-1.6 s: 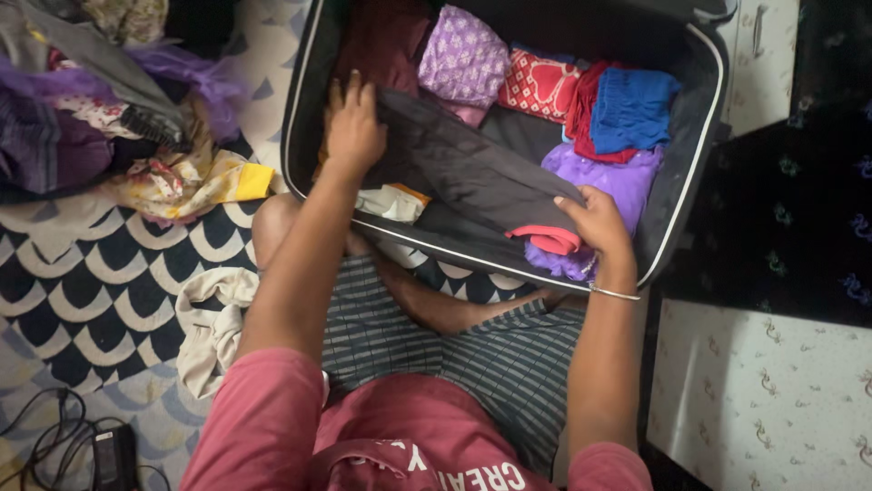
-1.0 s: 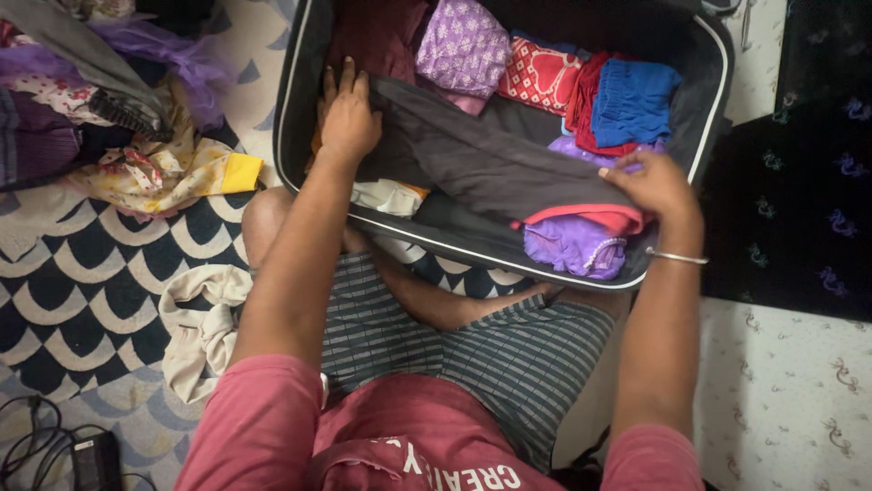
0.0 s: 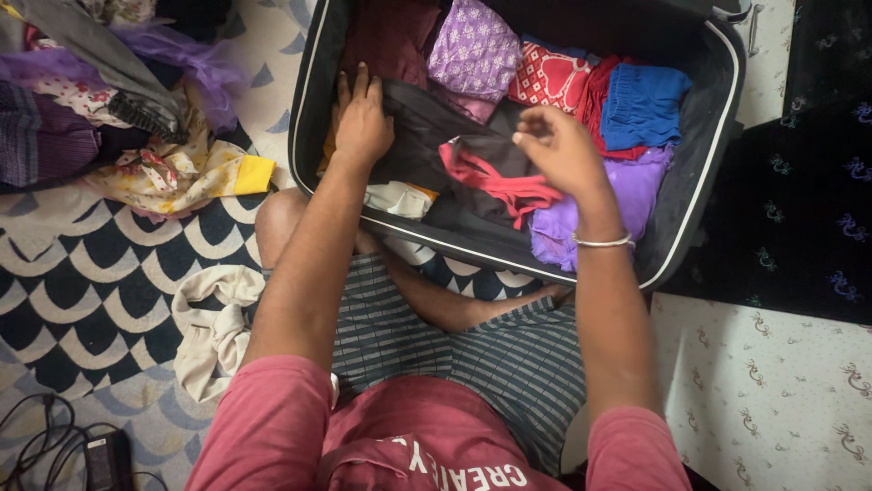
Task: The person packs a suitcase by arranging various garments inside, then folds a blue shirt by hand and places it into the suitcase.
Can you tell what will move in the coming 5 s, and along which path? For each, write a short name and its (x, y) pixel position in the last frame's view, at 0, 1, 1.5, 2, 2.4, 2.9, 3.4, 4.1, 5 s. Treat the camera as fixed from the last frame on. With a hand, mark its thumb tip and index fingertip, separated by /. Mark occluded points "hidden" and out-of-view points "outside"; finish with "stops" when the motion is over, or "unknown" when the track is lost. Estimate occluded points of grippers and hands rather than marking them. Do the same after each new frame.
dark grey garment with red trim: (463, 153) (457, 159) (462, 160) (446, 159) (439, 160) (433, 156) (460, 148) (473, 163) (471, 161)
left hand: (390, 121)/(376, 78) (453, 171)/(456, 164) (420, 153)/(422, 142) (390, 135)/(381, 121) (383, 132)/(362, 125) (363, 116)/(349, 111) stops
right hand: (515, 139)/(521, 118) (536, 207)/(546, 172) (537, 194)/(535, 171) (517, 192)/(521, 178) (515, 190)/(536, 183) (512, 189)/(528, 175) (559, 166)/(564, 160) (535, 157)/(549, 147) (481, 200)/(489, 164)

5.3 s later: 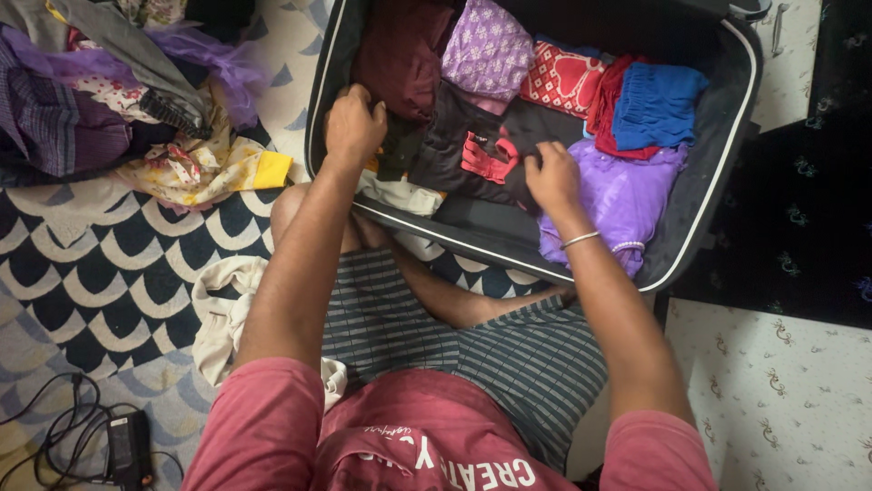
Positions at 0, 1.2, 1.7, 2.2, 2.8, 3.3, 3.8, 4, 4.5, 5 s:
dark grey garment with red trim: (490, 150) (496, 153) (496, 152) (496, 153) (497, 156) (516, 157) (495, 168) stops
left hand: (381, 103)/(367, 101) (387, 108)/(373, 104) (391, 110)/(379, 110) stops
right hand: (527, 157)/(534, 149) (535, 158)/(558, 141) (530, 169)/(560, 153) (531, 169)/(560, 153) (527, 173)/(546, 177) (568, 162)/(581, 161) (522, 160)/(529, 153) (534, 163)/(543, 163) (506, 173)/(539, 161) (517, 173)/(527, 166)

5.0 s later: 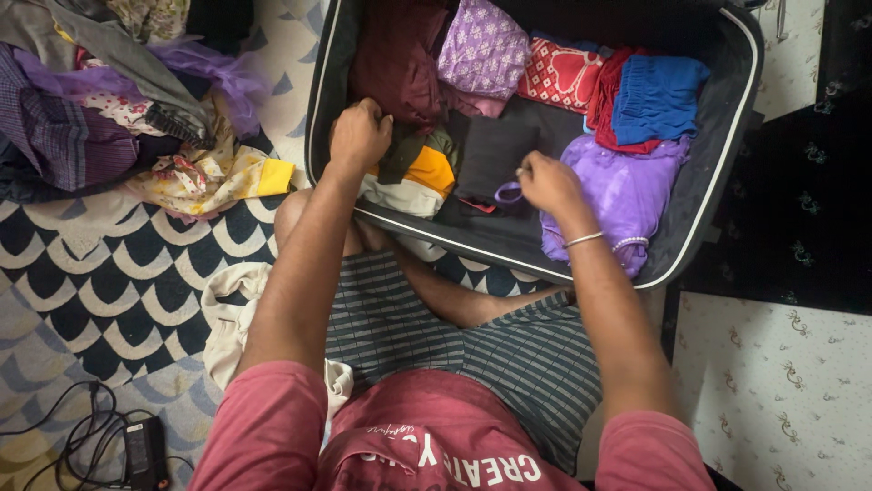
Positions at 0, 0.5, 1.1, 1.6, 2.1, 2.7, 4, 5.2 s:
dark grey garment with red trim: (495, 161) (495, 161) (491, 168) (547, 139) (664, 86) (663, 96) (654, 98) (652, 104)
right hand: (515, 171)/(525, 164) (524, 174)/(529, 166) (495, 185)/(523, 173) (560, 152)/(567, 125) (685, 84)/(700, 61) (645, 85)/(668, 63) (623, 93)/(646, 67) (585, 218)/(607, 183)

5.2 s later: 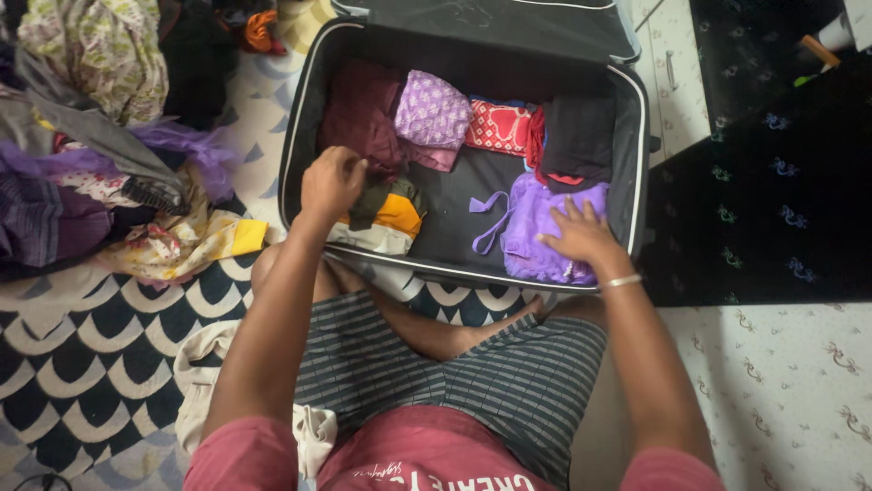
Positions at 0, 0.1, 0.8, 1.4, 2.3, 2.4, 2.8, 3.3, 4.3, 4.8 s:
blue shirt with white lettering: hidden hidden hidden hidden (213, 120) (213, 120) (213, 120) (217, 124) (215, 161) (365, 204)
grey sweatpants: (98, 136) (98, 136) (98, 136) (120, 166) (122, 189) stops
green and white floral garment: (102, 55) (102, 55) (102, 55) (102, 55) (230, 176) (238, 174) (234, 187) stops
left hand: (365, 162)/(356, 162) (370, 175)/(361, 172) (343, 245)/(333, 236) (230, 206)/(197, 208) (229, 194)/(211, 170) (228, 181)/(220, 151) (245, 156)/(243, 139) (247, 174)/(249, 163) (94, 74)/(85, 87) (316, 109)/(312, 91)
right hand: (541, 238)/(555, 207) (542, 246)/(554, 214) (401, 290)/(408, 253) (400, 287)/(410, 253) (397, 285)/(407, 253) (398, 285)/(407, 253) (396, 284)/(405, 253) (399, 286)/(409, 254) (396, 262)/(401, 217) (454, 217)/(455, 198)

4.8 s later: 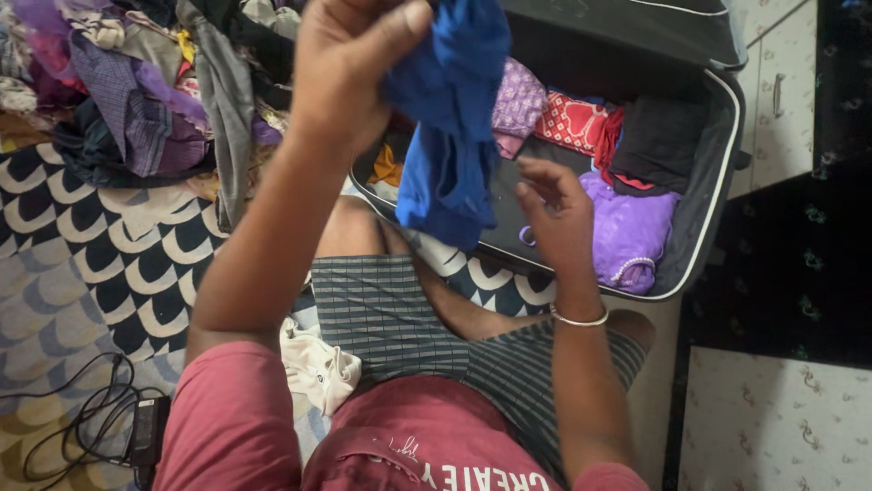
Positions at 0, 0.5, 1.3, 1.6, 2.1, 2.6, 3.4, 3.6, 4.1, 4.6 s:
blue shirt with white lettering: (450, 123) (546, 170) (523, 191) (516, 188) (503, 157) (475, 134) (529, 207) (529, 209) (527, 206) (528, 197)
left hand: (425, 24)/(425, 5) (468, 62)/(472, 50) (537, 121)/(525, 135) (527, 123)/(519, 135) (509, 61)/(512, 74) (422, 1)/outside (546, 221)/(534, 213) (534, 217)/(526, 219) (517, 205)/(524, 207) (523, 215)/(529, 207)
right hand: (516, 186)/(521, 168) (664, 154)/(662, 154) (548, 197)/(565, 183) (539, 205)/(545, 202) (535, 200)/(551, 183) (579, 200)/(585, 194) (567, 205)/(567, 197) (559, 214)/(556, 202) (548, 218)/(557, 213) (524, 229)/(531, 222)

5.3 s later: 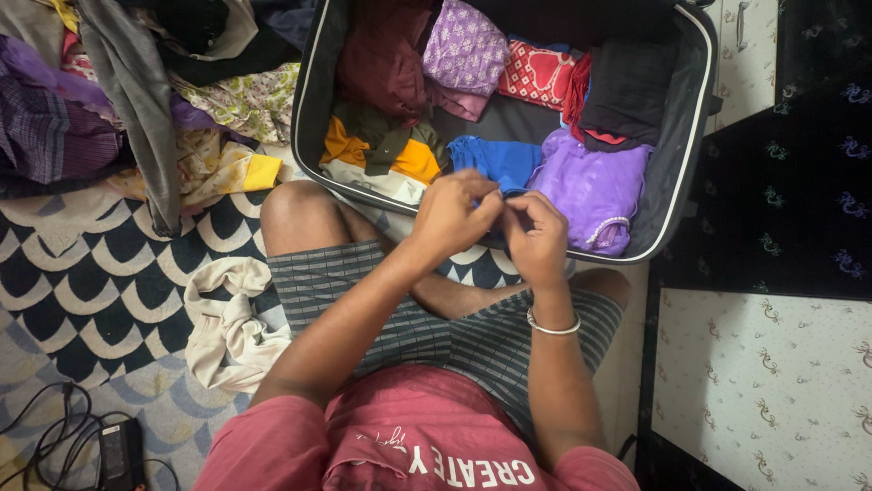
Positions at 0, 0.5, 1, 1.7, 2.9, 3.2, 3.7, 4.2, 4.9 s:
blue shirt with white lettering: (496, 170) (498, 173) (497, 175) (494, 177) (499, 190) (542, 203) (501, 186) (538, 207) (537, 206)
left hand: (496, 194)/(495, 188) (501, 202)/(495, 191) (488, 198)/(490, 197) (399, 147)/(420, 145) (444, 100)/(455, 113) (494, 201)/(476, 162) (473, 124)/(490, 131) (499, 200)/(490, 186) (494, 215)/(488, 183)
right hand: (501, 207)/(506, 204) (506, 210)/(504, 207) (511, 211)/(507, 213) (608, 206)/(588, 196) (559, 200)/(548, 201) (645, 180)/(620, 171) (533, 224)/(539, 208) (612, 174)/(587, 161) (612, 182)/(593, 170)

